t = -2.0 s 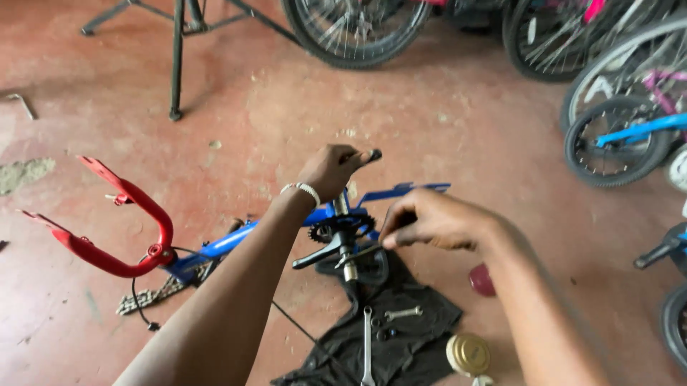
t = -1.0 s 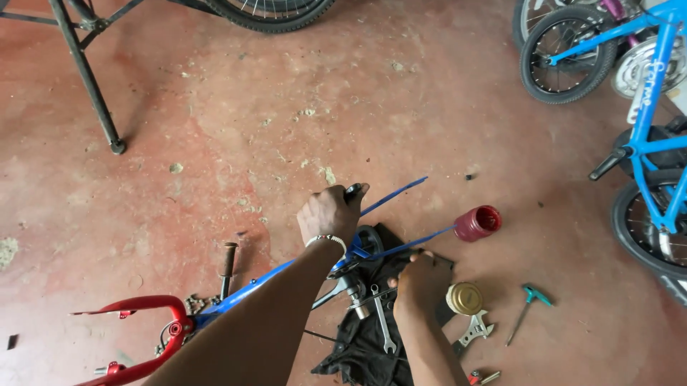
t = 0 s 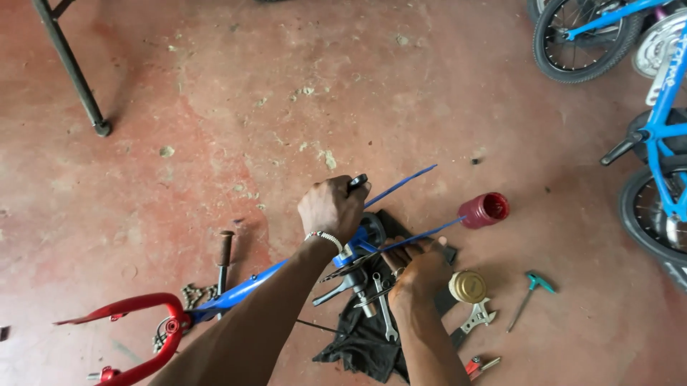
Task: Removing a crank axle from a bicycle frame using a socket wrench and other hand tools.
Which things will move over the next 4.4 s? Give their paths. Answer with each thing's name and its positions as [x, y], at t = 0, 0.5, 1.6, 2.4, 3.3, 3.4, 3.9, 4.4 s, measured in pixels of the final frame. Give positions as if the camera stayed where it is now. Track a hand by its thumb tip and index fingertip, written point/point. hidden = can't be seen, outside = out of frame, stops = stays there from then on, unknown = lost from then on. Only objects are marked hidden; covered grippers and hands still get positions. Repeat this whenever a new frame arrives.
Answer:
blue bicycle frame with red fork and cranks: [268, 274] [264, 275] [309, 252] [305, 255] [331, 261] [327, 258] [320, 250] [310, 257]
metal socket wrench: [384, 292] [388, 286] [353, 309] [357, 311] [365, 333] [358, 330] [346, 325] [339, 313]
left hand: [362, 194]/[353, 202] [360, 194]/[354, 203] [345, 196]/[334, 210] [343, 194]/[327, 211] [362, 193]/[343, 214] [362, 195]/[346, 215] [360, 187]/[343, 208] [357, 208]/[337, 234]
right hand: [444, 236]/[414, 235] [446, 238]/[418, 239] [338, 302]/[326, 301] [346, 322]/[315, 316] [356, 335]/[326, 329] [365, 335]/[327, 331] [314, 311]/[344, 323] [315, 312]/[304, 306]

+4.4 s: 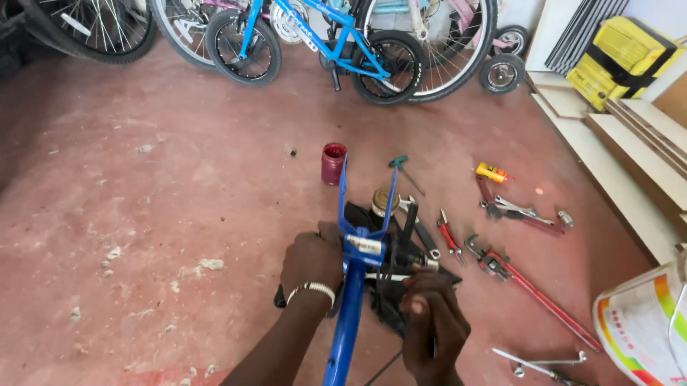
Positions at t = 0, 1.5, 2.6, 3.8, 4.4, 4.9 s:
blue bicycle frame with red fork and cranks: [352, 289] [348, 327] [352, 318] [355, 319] [349, 310] [342, 315]
metal socket wrench: [426, 273] [436, 297] [424, 306] [423, 305] [421, 291] [411, 289]
left hand: [324, 222]/[336, 259] [324, 255]/[323, 270] [322, 252]/[336, 291] [323, 254]/[339, 290] [316, 247]/[333, 281] [307, 252]/[324, 283]
right hand: [417, 297]/[404, 311] [438, 271]/[412, 299] [421, 319]/[399, 319] [424, 318]/[400, 320] [423, 303]/[403, 321] [406, 303]/[393, 317]

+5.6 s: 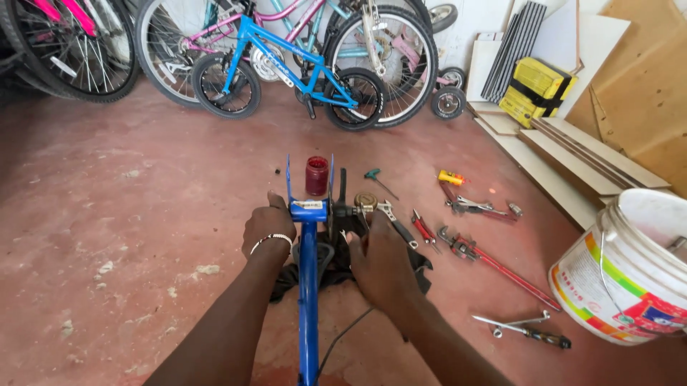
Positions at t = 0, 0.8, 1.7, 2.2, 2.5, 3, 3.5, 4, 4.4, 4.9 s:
blue bicycle frame with red fork and cranks: [308, 257] [307, 247] [314, 254] [314, 248] [314, 241] [308, 245] stops
metal socket wrench: [365, 218] [370, 211] [376, 205] [377, 206] [372, 198] [367, 193] [367, 189] [367, 198] [368, 211] [366, 233]
left hand: [271, 191]/[278, 223] [282, 187]/[281, 214] [298, 219]/[286, 205] [292, 188]/[282, 203] [290, 184]/[288, 207] [283, 192]/[281, 210] [282, 196]/[283, 212] [295, 203]/[288, 215] [284, 195]/[293, 215] [284, 192]/[294, 215]
right hand: [350, 239]/[365, 221] [360, 188]/[354, 223] [368, 181]/[364, 215] [386, 183]/[374, 212] [386, 168]/[366, 208] [369, 163]/[362, 192] [364, 162]/[360, 183] [362, 170]/[360, 200] [363, 214]/[365, 208] [371, 251]/[370, 248]

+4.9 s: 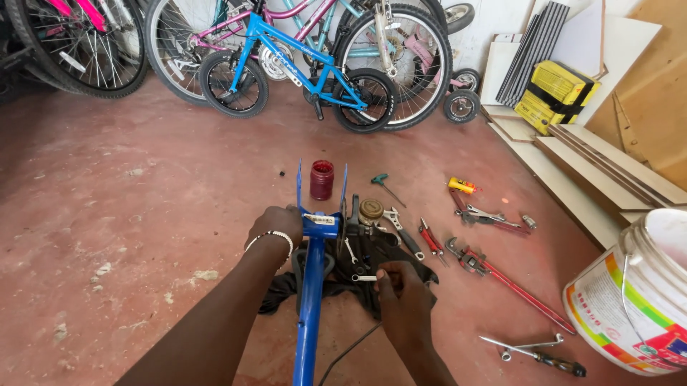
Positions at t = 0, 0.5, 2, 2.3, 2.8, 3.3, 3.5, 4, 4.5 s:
blue bicycle frame with red fork and cranks: [313, 270] [312, 273] [314, 277] [308, 278] [301, 288] [322, 286] stops
metal socket wrench: [376, 255] [377, 251] [372, 245] [368, 238] [367, 247] [378, 252] stops
left hand: [287, 207]/[297, 232] [288, 212]/[295, 233] [289, 213]/[301, 235] [278, 220]/[289, 243] [271, 228]/[276, 238] [291, 214]/[288, 233] [292, 214]/[294, 236] [278, 232]/[288, 246] [277, 229]/[287, 250]
right hand: [381, 276]/[380, 272] [392, 263]/[374, 283] [375, 247]/[360, 277] [365, 254]/[376, 242] [360, 249]/[367, 250] [374, 254]/[374, 268] [371, 252]/[362, 273] [376, 249]/[351, 286] [378, 252]/[357, 280]

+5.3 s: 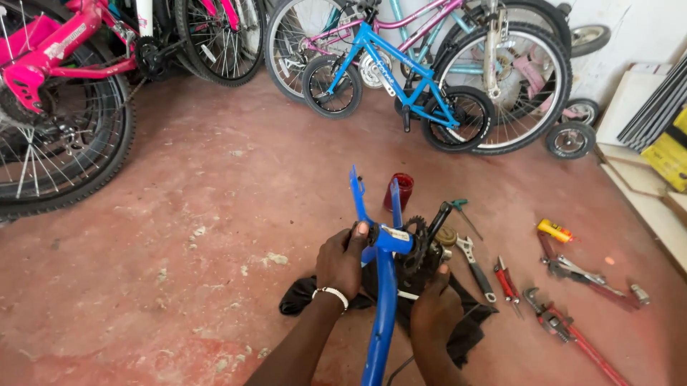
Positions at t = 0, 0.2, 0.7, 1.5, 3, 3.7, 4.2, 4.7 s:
blue bicycle frame with red fork and cranks: [386, 284] [387, 283] [384, 289] [379, 298] [387, 290] [381, 307] [383, 309] [385, 294]
metal socket wrench: [442, 266] [441, 265] [439, 273] [438, 279] [458, 269] [459, 288] [458, 296] [464, 294]
left hand: [365, 224]/[364, 249] [365, 223]/[365, 249] [365, 228]/[362, 258] [360, 242]/[361, 232] [369, 236]/[370, 257] [311, 378]/outside outside [357, 242]/[340, 252]
right hand: [448, 267]/[422, 292] [446, 265]/[420, 292] [448, 231]/[428, 255] [455, 253]/[433, 268] [447, 240]/[443, 264] [450, 247]/[444, 274] [462, 251]/[446, 269] [451, 240]/[450, 270]

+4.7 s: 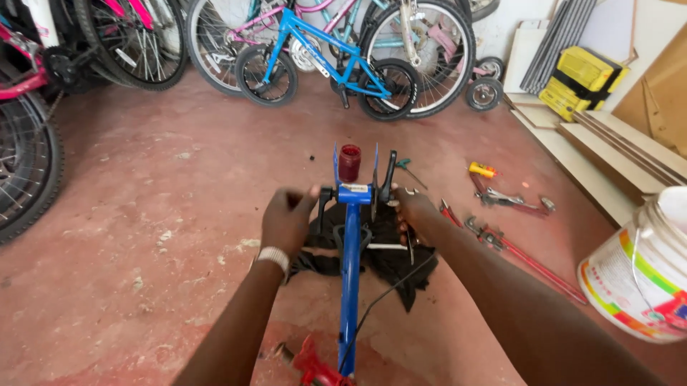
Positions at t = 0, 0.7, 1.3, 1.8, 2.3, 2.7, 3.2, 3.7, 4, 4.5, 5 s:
metal socket wrench: [410, 225] [417, 223] [415, 228] [399, 229] [399, 230] [399, 223] [396, 215] [391, 207] stops
left hand: [321, 195]/[309, 209] [363, 190]/[337, 188] [358, 199]/[343, 211] [337, 197]/[321, 209] [341, 196]/[320, 212] [326, 187]/[323, 210] [318, 192]/[323, 212] [313, 187]/[319, 215] [316, 189]/[321, 213] stops
right hand: [394, 186]/[397, 210] [401, 189]/[403, 215] [406, 192]/[406, 211] [388, 192]/[391, 198] [401, 194]/[384, 206] [401, 193]/[381, 212] [399, 191]/[377, 211] [392, 194]/[374, 211] [388, 199]/[376, 216] [388, 205]/[378, 218] [393, 203]/[390, 219]

